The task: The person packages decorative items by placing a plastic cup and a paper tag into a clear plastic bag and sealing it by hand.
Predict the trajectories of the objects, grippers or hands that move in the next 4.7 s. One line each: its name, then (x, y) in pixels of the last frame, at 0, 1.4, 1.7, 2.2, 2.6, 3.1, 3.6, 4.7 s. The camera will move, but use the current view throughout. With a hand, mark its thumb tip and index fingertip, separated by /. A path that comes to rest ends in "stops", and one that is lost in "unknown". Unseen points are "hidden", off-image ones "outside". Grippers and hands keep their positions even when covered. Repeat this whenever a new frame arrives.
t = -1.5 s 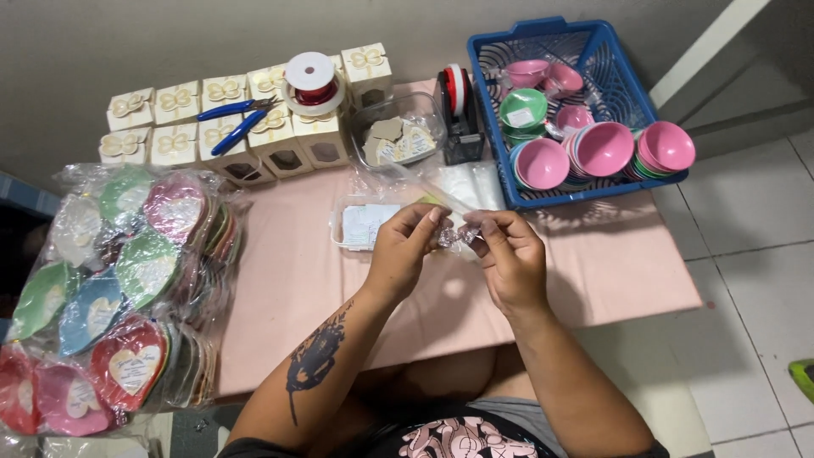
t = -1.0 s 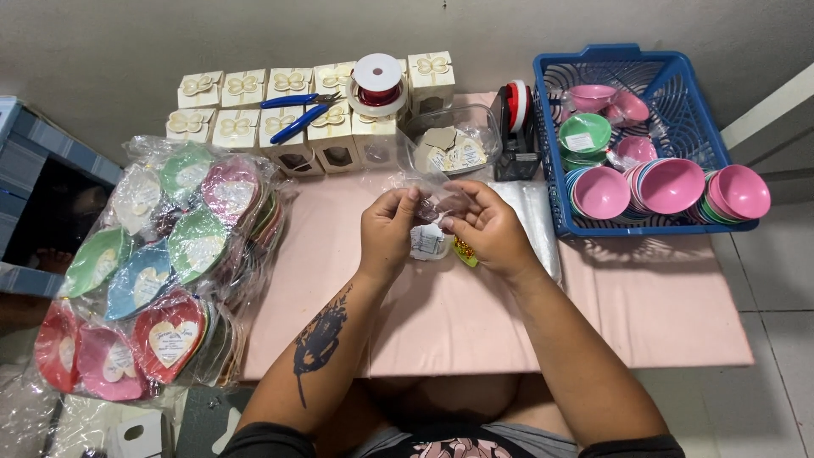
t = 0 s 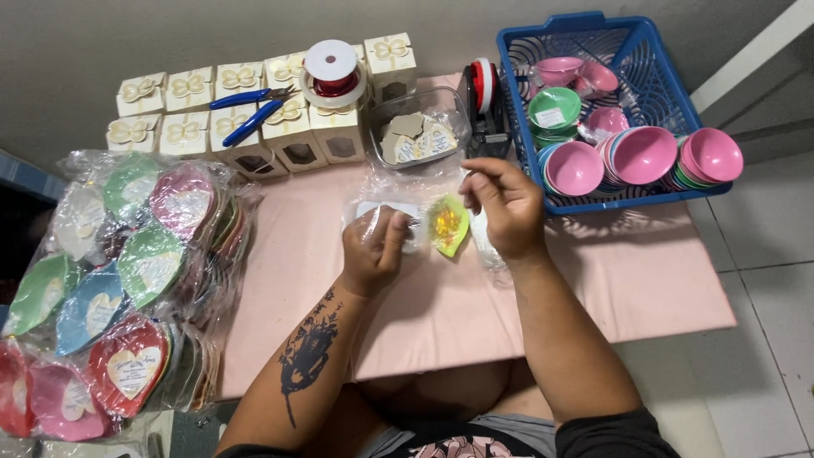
clear plastic bag: (404, 204) (400, 209) (385, 202) (368, 189) (364, 194) (395, 202) (406, 203) (405, 201)
small pink plastic cup: (646, 155) (625, 158) (591, 140) (440, 179) (443, 184) (427, 192) (411, 198) (396, 205)
left hand: (400, 215)/(410, 232) (404, 228)/(418, 232) (382, 211)/(403, 218) (350, 186)/(379, 198) (353, 188)/(382, 201) (403, 200)/(398, 175) (417, 208)/(399, 170) (390, 200)/(392, 181)
right hand: (476, 174)/(464, 164) (649, 147)/(657, 153) (632, 130)/(640, 144) (473, 176)/(478, 190) (473, 176)/(479, 196) (454, 179)/(458, 191) (437, 193)/(438, 179) (442, 184)/(448, 186)

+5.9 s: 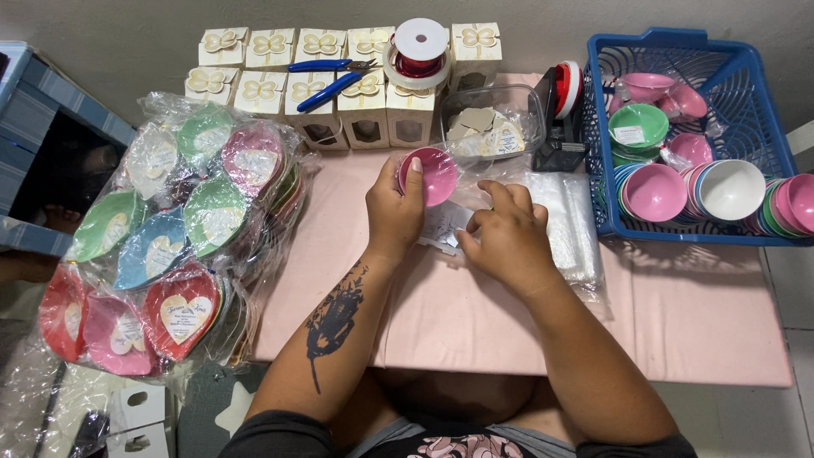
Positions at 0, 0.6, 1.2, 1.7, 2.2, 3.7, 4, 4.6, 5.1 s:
clear plastic bag: (443, 176) (446, 174) (443, 170) (452, 182) (457, 188) (465, 192) (467, 192) (426, 164) (419, 165)
small pink plastic cup: (429, 176) (432, 175) (421, 175) (434, 183) (438, 189) (450, 194) (452, 194) (415, 173) (413, 173)
small white paper tag: hidden hidden (515, 158) (488, 185) (481, 192) (452, 199) (450, 199) hidden hidden
left hand: (415, 162)/(420, 165) (417, 160)/(423, 155) (413, 164)/(411, 148) (446, 175)/(429, 151) (449, 176)/(434, 154) (475, 211)/(462, 162) (478, 210)/(467, 159) (400, 166)/(422, 137) (378, 159)/(419, 129)
right hand: (466, 236)/(474, 237) (466, 225)/(472, 223) (529, 170)/(533, 169) (507, 177)/(510, 168) (497, 189)/(503, 178) (504, 183)/(495, 185) (503, 187)/(494, 196) (465, 221)/(458, 197) (437, 243)/(429, 194)

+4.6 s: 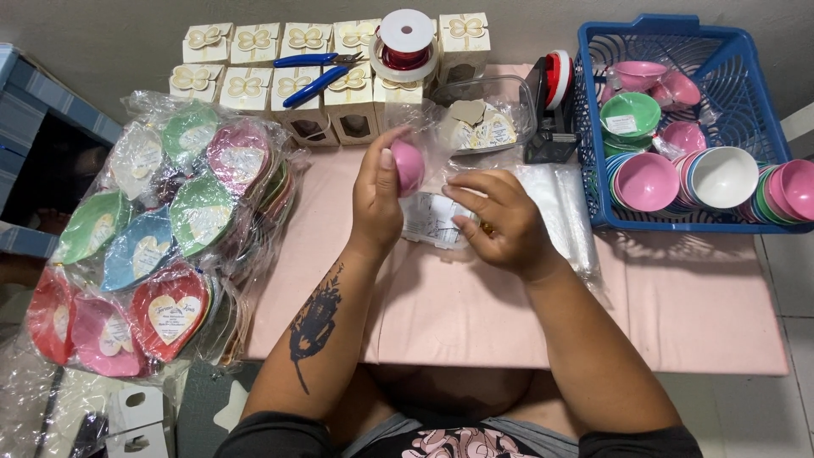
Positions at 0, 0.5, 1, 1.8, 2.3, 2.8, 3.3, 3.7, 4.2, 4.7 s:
clear plastic bag: (413, 159) (407, 161) (407, 162) (445, 178) (453, 189) (449, 201) (435, 191) (441, 192) (434, 191) (445, 192)
small pink plastic cup: (403, 168) (401, 168) (405, 172) (434, 192) (440, 204) (440, 211) (425, 194) (429, 198) (419, 197) (427, 199)
left hand: (387, 161)/(409, 131) (364, 155)/(406, 123) (375, 159)/(416, 134) (422, 183)/(445, 161) (458, 212)/(462, 163) (459, 219)/(469, 182) (438, 195)/(443, 169) (449, 195)/(453, 181) (433, 181)/(442, 178) (452, 191)/(452, 184)
right hand: (454, 215)/(446, 192) (427, 238)/(418, 189) (421, 246)/(420, 185) (444, 223)/(441, 179) (458, 199)/(453, 185) (455, 202)/(461, 193) (450, 201)/(456, 187) (456, 199)/(460, 195) (448, 205)/(446, 195) (452, 208)/(468, 174)

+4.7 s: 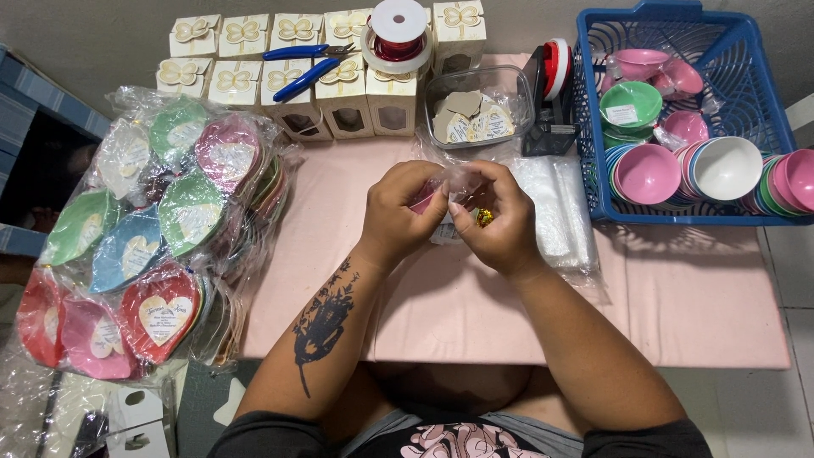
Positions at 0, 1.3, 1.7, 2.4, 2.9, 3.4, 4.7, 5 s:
clear plastic bag: (441, 187) (428, 187) (432, 186) (450, 192) (461, 189) (453, 194) (446, 200) (447, 199)
small pink plastic cup: (424, 195) (417, 195) (426, 194) (440, 197) (452, 196) (444, 199) (437, 204) (437, 204)
left hand: (449, 186)/(449, 178) (441, 181)/(443, 175) (419, 173)/(434, 177) (441, 207)/(446, 167) (449, 201)/(456, 170) (462, 206)/(464, 169) (455, 205)/(456, 183) (451, 198)/(453, 182)
right hand: (449, 203)/(465, 168) (445, 202)/(446, 195) (445, 201)/(437, 187) (462, 193)/(455, 190) (461, 184)/(462, 182) (470, 179)/(465, 183) (460, 198)/(460, 190) (462, 192)/(466, 177)

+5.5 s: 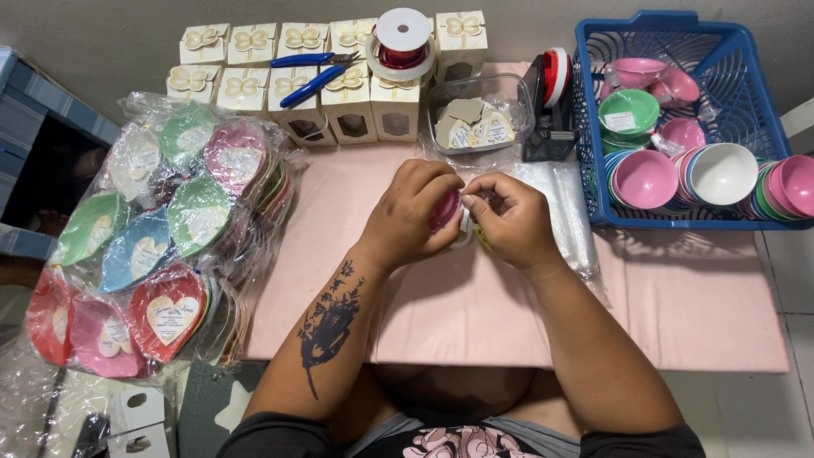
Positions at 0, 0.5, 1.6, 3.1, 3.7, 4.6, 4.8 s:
clear plastic bag: (450, 205) (440, 202) (443, 210) (449, 188) (449, 174) stops
small pink plastic cup: (443, 209) (432, 204) (436, 214) (443, 187) (444, 170) (447, 183) (447, 178)
left hand: (460, 211)/(461, 186) (447, 210)/(452, 193) (450, 232)/(459, 202) (461, 206)/(450, 153) (385, 170)/(399, 139) (435, 182)/(435, 145) (423, 164)/(428, 143)
right hand: (468, 196)/(466, 191) (457, 207)/(453, 195) (456, 211)/(456, 209) (476, 189)/(478, 185) (478, 191)/(478, 192) (484, 182)/(485, 179) (489, 181)/(491, 179)

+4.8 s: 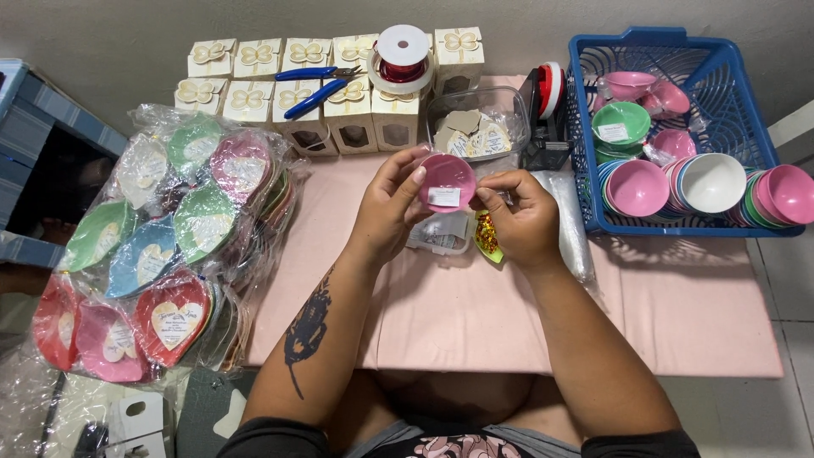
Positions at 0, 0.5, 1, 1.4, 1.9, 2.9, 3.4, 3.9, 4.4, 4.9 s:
clear plastic bag: (449, 184) (436, 198) (438, 204) (442, 209) (456, 181) (443, 225) (445, 207) (446, 206) (451, 200) (438, 237)
small pink plastic cup: (445, 183) (431, 196) (431, 204) (437, 209) (454, 178) (441, 231) (440, 208) (441, 207) (442, 202) (433, 241)
small white paper tag: (444, 196) hidden hidden hidden (453, 187) (437, 236) hidden hidden hidden hidden
left hand: (422, 169)/(427, 150) (446, 197)/(441, 161) (445, 204)/(449, 182) (433, 191)/(446, 198) (396, 164)/(413, 149) (444, 207)/(460, 203) (460, 226)/(458, 180) (457, 212)/(451, 193) (455, 208)/(449, 211) (459, 243)/(452, 216)
right hand: (486, 186)/(488, 184) (470, 204)/(459, 210) (460, 207)/(457, 209) (452, 215)/(454, 213) (490, 183)/(492, 181) (461, 206)/(462, 203) (464, 203)/(461, 202) (470, 198)/(465, 200) (472, 201)/(470, 202) (459, 218)/(456, 219)

